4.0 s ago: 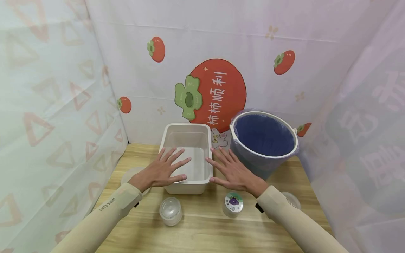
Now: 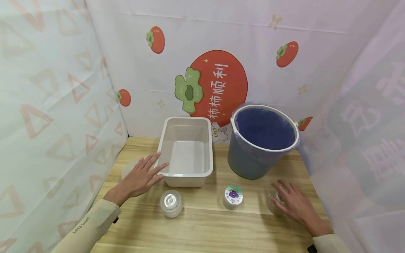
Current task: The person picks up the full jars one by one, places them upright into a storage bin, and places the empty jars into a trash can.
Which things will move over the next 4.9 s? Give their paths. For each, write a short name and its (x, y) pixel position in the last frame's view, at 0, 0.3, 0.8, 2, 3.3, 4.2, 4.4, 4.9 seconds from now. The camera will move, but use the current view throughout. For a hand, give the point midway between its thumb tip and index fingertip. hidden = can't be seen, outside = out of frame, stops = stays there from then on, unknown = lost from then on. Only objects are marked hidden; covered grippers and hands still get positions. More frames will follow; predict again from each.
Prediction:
clear plastic jar with grains: (277, 202) (274, 202) (269, 200) (237, 192) (211, 165) (204, 146) (200, 143) (193, 140)
right hand: (273, 193) (273, 194) (268, 191) (246, 182) (215, 155) (197, 135) (193, 132) (182, 130)

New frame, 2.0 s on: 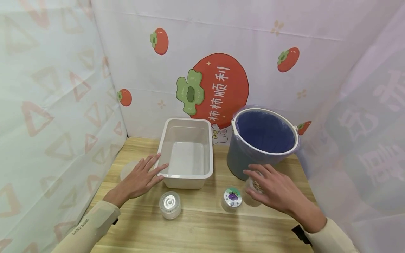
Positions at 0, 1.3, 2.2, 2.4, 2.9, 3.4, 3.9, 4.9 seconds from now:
clear plastic jar with grains: (254, 190) (223, 165) (211, 147) (207, 144) (199, 141) (195, 143) (193, 150) (192, 158)
right hand: (247, 183) (217, 156) (200, 136) (196, 133) (185, 131) (180, 134) (178, 141) (179, 152)

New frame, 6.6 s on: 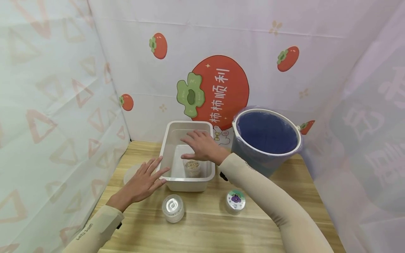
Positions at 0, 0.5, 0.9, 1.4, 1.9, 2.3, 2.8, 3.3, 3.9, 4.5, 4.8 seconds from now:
left hand: (166, 176) (166, 176) (166, 175) (164, 176) (167, 181) (171, 188) (174, 197) (176, 204) (179, 213) stops
right hand: (181, 149) (185, 147) (191, 146) (201, 144) (219, 141) (241, 140) (261, 140) (276, 138) (286, 140) (287, 144) (286, 144)

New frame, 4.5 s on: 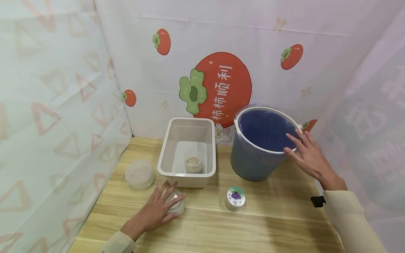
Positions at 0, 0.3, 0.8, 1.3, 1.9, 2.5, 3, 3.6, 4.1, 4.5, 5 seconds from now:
empty clear jar with clear lid: (175, 202) (175, 202) (175, 202) (178, 202) (186, 198) (192, 186) (199, 175) (208, 158) (219, 141) (231, 125) (248, 119)
left hand: (180, 206) (181, 206) (181, 207) (184, 206) (193, 203) (199, 190) (206, 177) (216, 160) (227, 144) (240, 128) (258, 120)

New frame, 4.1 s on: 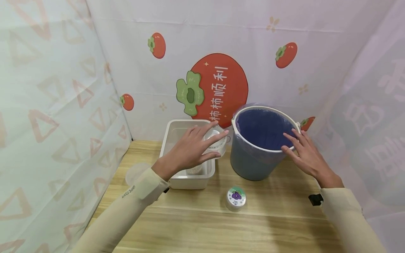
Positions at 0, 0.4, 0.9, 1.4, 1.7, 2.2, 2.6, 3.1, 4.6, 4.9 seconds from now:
empty clear jar with clear lid: (215, 142) (226, 126) (243, 120) (258, 122) (262, 125) hidden hidden hidden hidden hidden
left hand: (224, 144) (236, 128) (254, 119) (269, 123) (273, 125) (270, 126) (266, 130) (259, 148) (250, 190) (248, 193)

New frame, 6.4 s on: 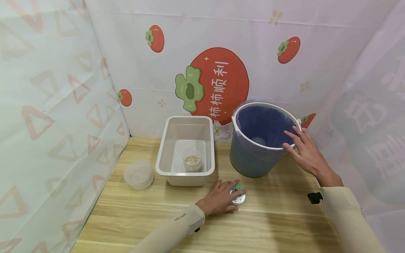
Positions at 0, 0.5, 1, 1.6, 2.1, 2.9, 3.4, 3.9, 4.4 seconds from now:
jar with grape-label lid: (236, 196) (237, 195) (241, 192) (246, 181) (247, 169) (255, 140) (259, 124) (259, 121) hidden
left hand: (243, 201) (244, 200) (248, 197) (253, 187) (255, 175) (263, 146) (268, 128) (269, 125) (264, 122)

